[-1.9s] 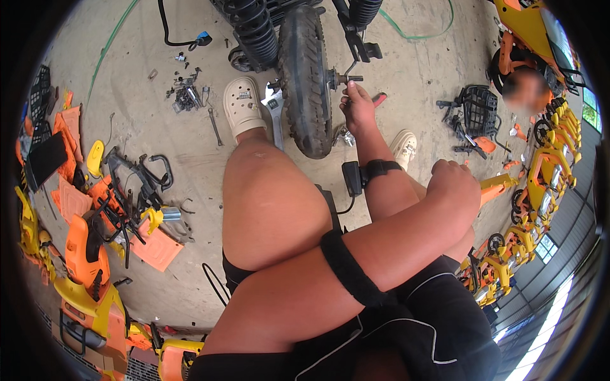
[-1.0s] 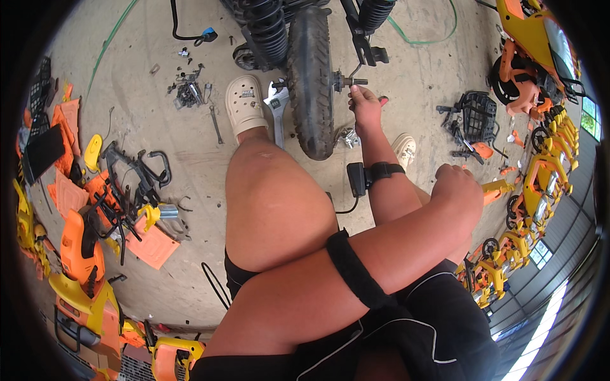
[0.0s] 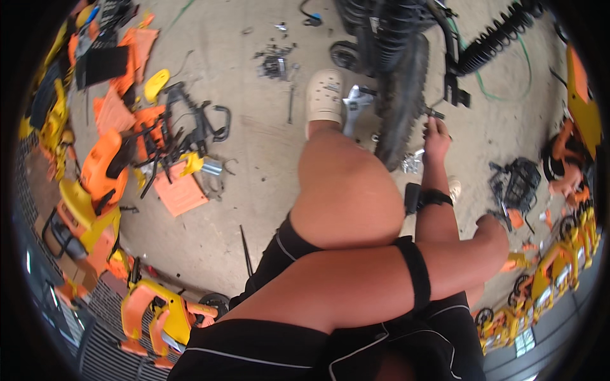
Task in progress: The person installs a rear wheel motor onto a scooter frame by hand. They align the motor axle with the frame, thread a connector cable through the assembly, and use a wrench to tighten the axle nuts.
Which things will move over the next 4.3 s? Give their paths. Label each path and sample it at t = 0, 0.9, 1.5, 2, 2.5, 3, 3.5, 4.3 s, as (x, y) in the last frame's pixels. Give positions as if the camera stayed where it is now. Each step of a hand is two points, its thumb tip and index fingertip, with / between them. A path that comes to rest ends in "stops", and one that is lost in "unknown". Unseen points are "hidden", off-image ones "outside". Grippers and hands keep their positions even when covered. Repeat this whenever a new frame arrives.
silver axle nut: (430, 113) (430, 145) (451, 153) (479, 165) (483, 140) (485, 115) (436, 144) hidden
left hand: (482, 260)/(486, 249) (476, 252)/(477, 244) (502, 210)/(505, 198) (476, 183)/(488, 163) (474, 179)/(493, 166) (486, 127)/(489, 113) (451, 159)/(452, 141) (450, 133)/(446, 113)
right hand: (430, 118)/(427, 118) (438, 130)/(427, 139) (501, 207)/(498, 196) (493, 166)/(478, 164) (505, 164)/(483, 156) (557, 301)/(555, 288) unknown

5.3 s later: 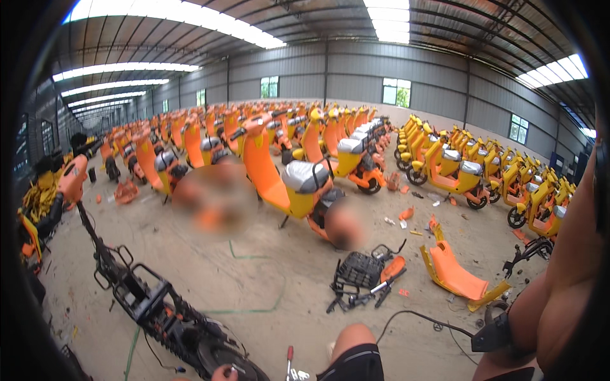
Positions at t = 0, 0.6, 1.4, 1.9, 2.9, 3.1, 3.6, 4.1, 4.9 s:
silver axle nut: hidden (243, 371) (236, 332) (238, 342) (246, 341) (248, 339) (244, 338) (248, 334) (254, 329)
left hand: (236, 373)/(231, 370) (240, 371)/(235, 367) (240, 336)/(232, 327) (244, 345)/(237, 338) (248, 345)/(242, 336) (250, 343)/(244, 335) (247, 341)/(241, 334) (248, 341)/(242, 332) (244, 339)/(240, 331)
right hand: (433, 245)/(435, 217) (521, 248)/(515, 203) (263, 327)/(269, 332) (326, 286)/(327, 283) (251, 335)/(250, 342) (251, 333)/(250, 342) (247, 335)/(245, 338) (249, 336)/(247, 332) (253, 333)/(253, 328)

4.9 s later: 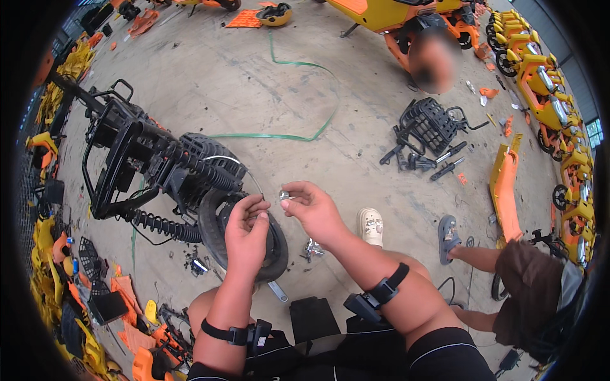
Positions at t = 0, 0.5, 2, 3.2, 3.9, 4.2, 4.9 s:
silver axle nut: (284, 195) (271, 205) (270, 213) (279, 213) (273, 213) stops
left hand: (264, 216)/(259, 198) (243, 206)/(245, 198) (232, 204)/(224, 193) (314, 258)/(318, 249) (324, 261)/(324, 254) (326, 263)/(324, 256) (325, 265)/(322, 259)
right hand: (282, 205)/(282, 191) (273, 214)/(273, 198) (271, 219)/(270, 204) (286, 214)/(289, 208) (281, 212)/(282, 207) (281, 212)/(281, 205) (286, 201)/(290, 213)

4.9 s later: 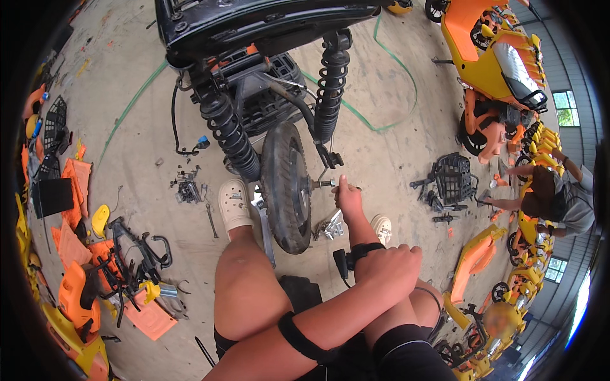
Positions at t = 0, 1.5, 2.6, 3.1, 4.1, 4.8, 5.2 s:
left hand: (407, 268)/(404, 261) (416, 264)/(415, 259) (415, 265)/(412, 262) (413, 265)/(409, 262) (414, 266)/(415, 258) (420, 263)/(419, 258) (422, 265)/(422, 259)
right hand: (341, 176)/(334, 188) (349, 179)/(336, 188) (347, 179)/(334, 198) (323, 176)/(326, 188) (334, 189)/(341, 196) (334, 181)/(335, 187) (345, 188)/(338, 195)

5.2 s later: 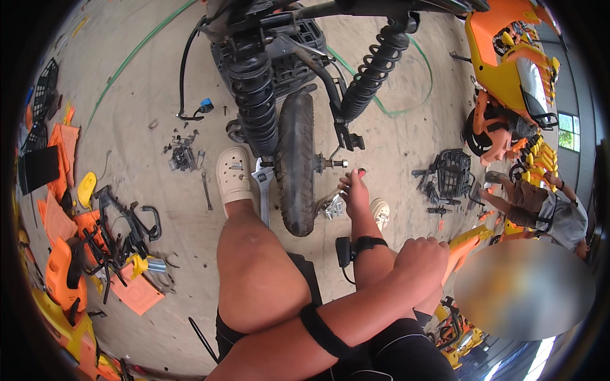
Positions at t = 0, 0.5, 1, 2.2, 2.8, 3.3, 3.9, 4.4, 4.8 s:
right hand: (354, 169)/(344, 175) (341, 154)/(338, 161) (341, 160)/(339, 162) (345, 159)/(341, 156) (343, 151)/(339, 162) (343, 160)/(342, 155) (348, 151)/(342, 161) (342, 161)/(340, 158) (351, 157)/(348, 152)

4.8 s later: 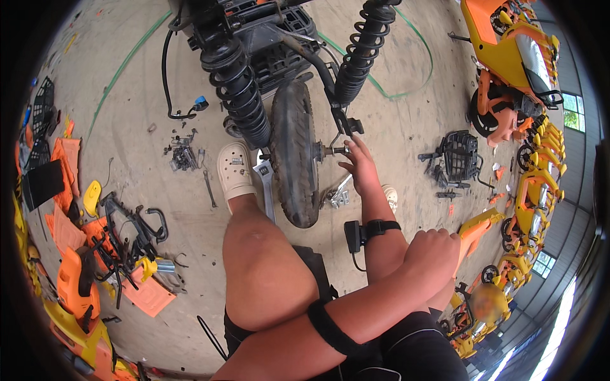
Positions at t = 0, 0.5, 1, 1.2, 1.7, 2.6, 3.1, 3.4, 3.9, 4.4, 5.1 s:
black rear wheel with hub motor: (296, 153) (296, 153) (296, 153) (296, 153) (296, 153) (296, 153) (298, 154) (294, 152) (300, 152) (314, 133) (310, 133)
left hand: (444, 256)/(443, 251) (443, 256)/(444, 249) (445, 256)/(445, 251) (444, 256)/(445, 250) (444, 250)/(443, 245) (359, 134)/(345, 124) (297, 173)/(250, 179) (289, 167)/(262, 170) (316, 170)/(286, 173) (353, 170)/(319, 167) (351, 152)/(330, 150)
right hand: (353, 143)/(351, 139) (346, 146)/(344, 145) (346, 140)/(343, 150) (347, 146)/(344, 145) (344, 144)/(341, 142) (382, 162)/(371, 163) (363, 210)/(361, 207) (368, 212)/(363, 204) (351, 218)/(360, 189) (343, 203)/(356, 180) (332, 192)/(339, 162)

